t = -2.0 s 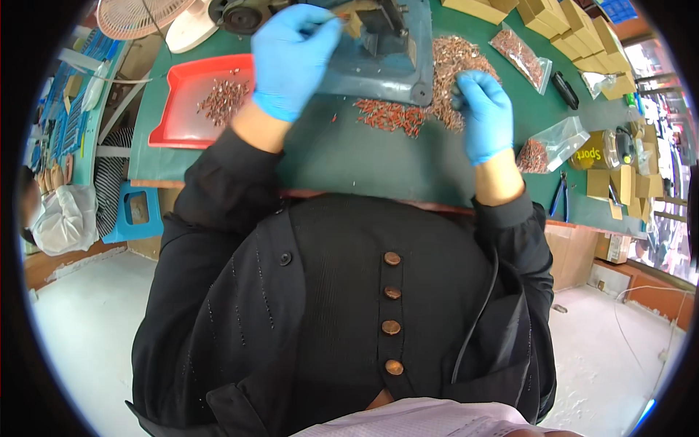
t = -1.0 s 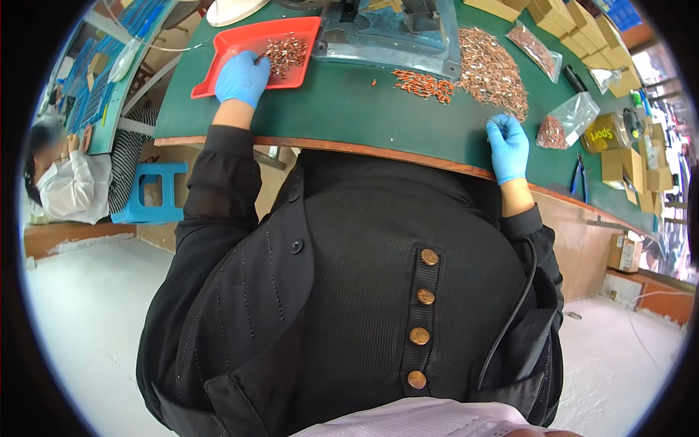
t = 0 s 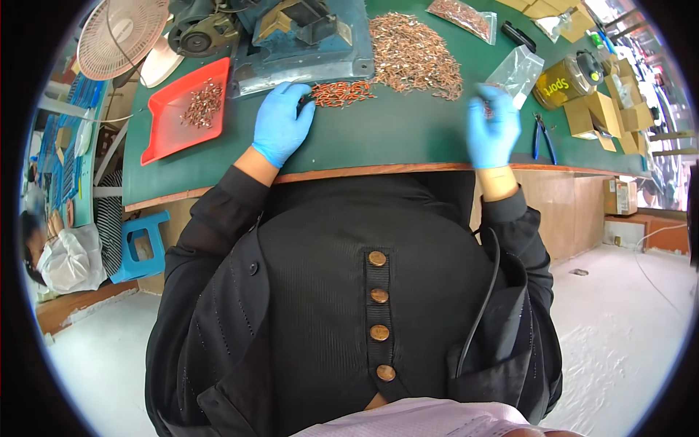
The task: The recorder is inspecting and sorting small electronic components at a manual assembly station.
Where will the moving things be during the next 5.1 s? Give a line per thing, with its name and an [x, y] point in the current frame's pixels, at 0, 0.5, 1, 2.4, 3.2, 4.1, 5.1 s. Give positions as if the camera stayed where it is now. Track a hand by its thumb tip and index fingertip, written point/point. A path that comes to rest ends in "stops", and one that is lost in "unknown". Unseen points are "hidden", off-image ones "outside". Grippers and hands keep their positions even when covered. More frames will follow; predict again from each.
small copper lead with metal tip: hidden hidden hidden hidden [352, 116] [346, 113] [344, 99]
left hand: [310, 103]/[309, 94] [302, 103]/[299, 96] [295, 99]/[293, 95] [316, 124]/[322, 113] [344, 129]/[345, 111] [316, 104]/[319, 96] [324, 105]/[321, 98]
right hand: [476, 101]/[478, 90] [427, 95]/[428, 76] [423, 96]/[421, 83] [388, 137]/[387, 132] [358, 111]/[349, 109] [354, 118]/[352, 112] [348, 104]/[348, 98]

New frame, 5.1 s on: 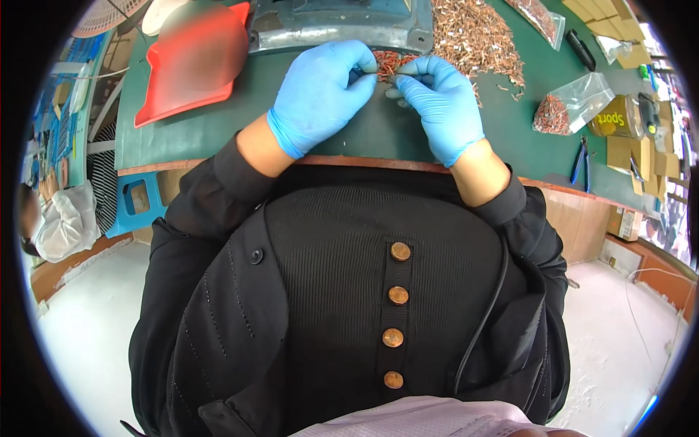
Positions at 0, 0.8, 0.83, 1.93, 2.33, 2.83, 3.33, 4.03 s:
small red cylindrical component: [379, 72] outside outside outside outside hidden hidden hidden
small copper lead with metal tip: [393, 74] outside outside outside outside hidden hidden hidden
left hand: [369, 78]/[367, 69] outside outside outside outside [224, 34]/[222, 32] [323, 61]/[319, 56] [355, 62]/[358, 61]
right hand: [398, 82]/[398, 74] outside outside outside outside [462, 83]/[460, 76] [440, 96]/[446, 92] [429, 72]/[426, 68]

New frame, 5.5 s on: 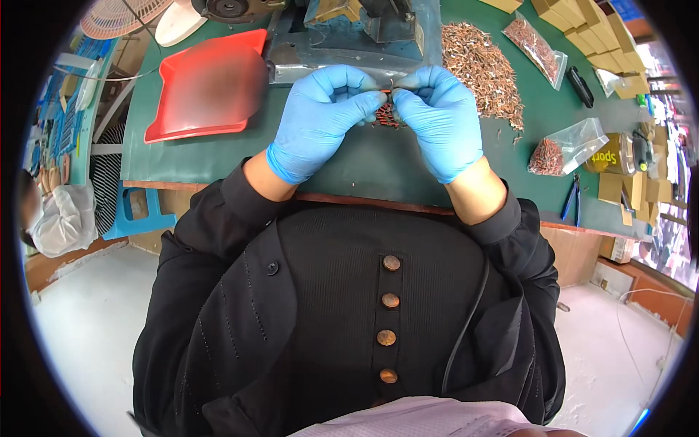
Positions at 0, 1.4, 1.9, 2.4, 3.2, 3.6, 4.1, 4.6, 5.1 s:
small red cylindrical component: [384, 92] outside outside hidden hidden hidden hidden hidden hidden
small copper lead with metal tip: [392, 83] outside outside hidden hidden hidden hidden hidden hidden
small copper lead with metal tip: hidden hidden hidden hidden hidden [433, 129] [423, 130] [413, 128] [391, 91]
left hand: [378, 101]/[378, 92] outside outside [241, 52]/[238, 48] [364, 113]/[365, 107] [358, 115]/[364, 106] [357, 113]/[360, 105] [355, 114]/[356, 106] [383, 106]/[386, 97]
right hand: [394, 93]/[397, 86] outside outside [466, 118]/[465, 112] [443, 138]/[445, 134] [443, 131]/[447, 127] [432, 133]/[429, 122] [420, 129]/[418, 120] [400, 98]/[404, 93]

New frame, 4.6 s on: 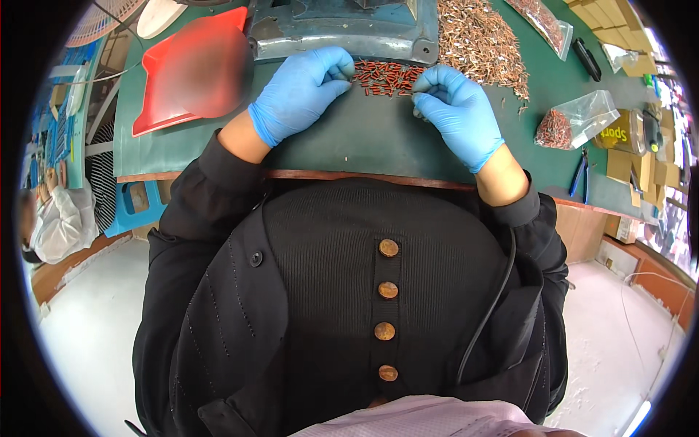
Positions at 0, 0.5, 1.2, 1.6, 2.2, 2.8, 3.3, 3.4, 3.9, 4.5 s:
small red cylindrical component: hidden [379, 69] [369, 21] outside outside outside outside outside [243, 30] hidden
small copper lead with metal tip: [408, 96] [381, 58] [378, 5] outside outside outside outside outside [251, 25] hidden
left hand: [345, 84]/[346, 76] [372, 73]/[376, 63] [358, 30]/[353, 22] outside outside outside outside outside [226, 46]/[237, 45] [260, 59]/[258, 53]
right hand: [417, 97]/[414, 88] [392, 65]/[396, 59] [389, 14]/[390, 12] outside outside outside outside [463, 21]/[458, 19] [471, 76]/[468, 72] [451, 96]/[456, 92]

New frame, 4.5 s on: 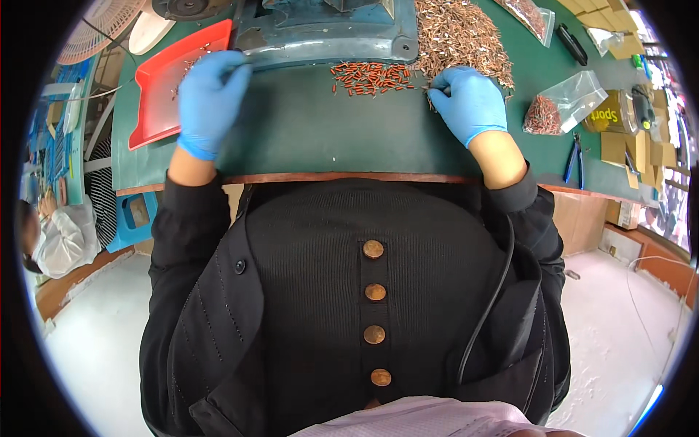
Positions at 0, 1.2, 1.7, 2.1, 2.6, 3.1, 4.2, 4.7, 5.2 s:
small red cylindrical component: hidden [343, 67] [371, 65] [361, 44] outside outside outside outside hidden
small copper lead with metal tip: hidden [418, 83] [373, 53] [367, 32] outside outside outside outside hidden
left hand: [246, 69]/[244, 63] [334, 76]/[335, 69] [363, 78]/[364, 63] [349, 56]/[350, 47] outside outside outside outside outside
right hand: [436, 91]/[440, 87] [423, 84]/[421, 79] [381, 62]/[380, 52] [371, 40]/[375, 35] outside outside outside outside outside

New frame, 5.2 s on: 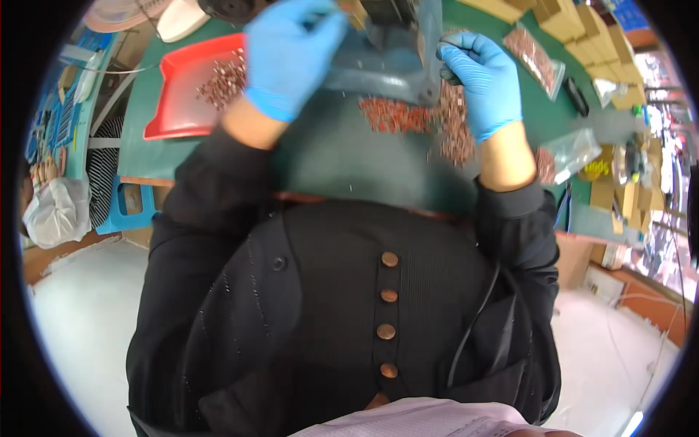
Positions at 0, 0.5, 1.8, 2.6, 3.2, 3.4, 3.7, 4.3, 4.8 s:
small red cylindrical component: hidden hidden hidden hidden [405, 104] [410, 106] [408, 101] [389, 43] outside
small copper lead with metal tip: hidden hidden [421, 143] [408, 147] [412, 95] [417, 94] [417, 91] [401, 40] outside
left hand: [334, 17]/[329, 11] [256, 72]/[252, 65] [363, 125]/[364, 119] [360, 127]/[371, 121] [395, 112]/[400, 95] [401, 114]/[405, 97] [396, 109]/[396, 94] [376, 52]/[376, 45] outside
right hand: [448, 50]/[447, 44] [436, 152]/[436, 145] [429, 150]/[430, 141] [419, 146]/[422, 141] [419, 102]/[418, 96] [417, 99]/[422, 95] [415, 95]/[421, 90] [411, 46]/[408, 45] outside

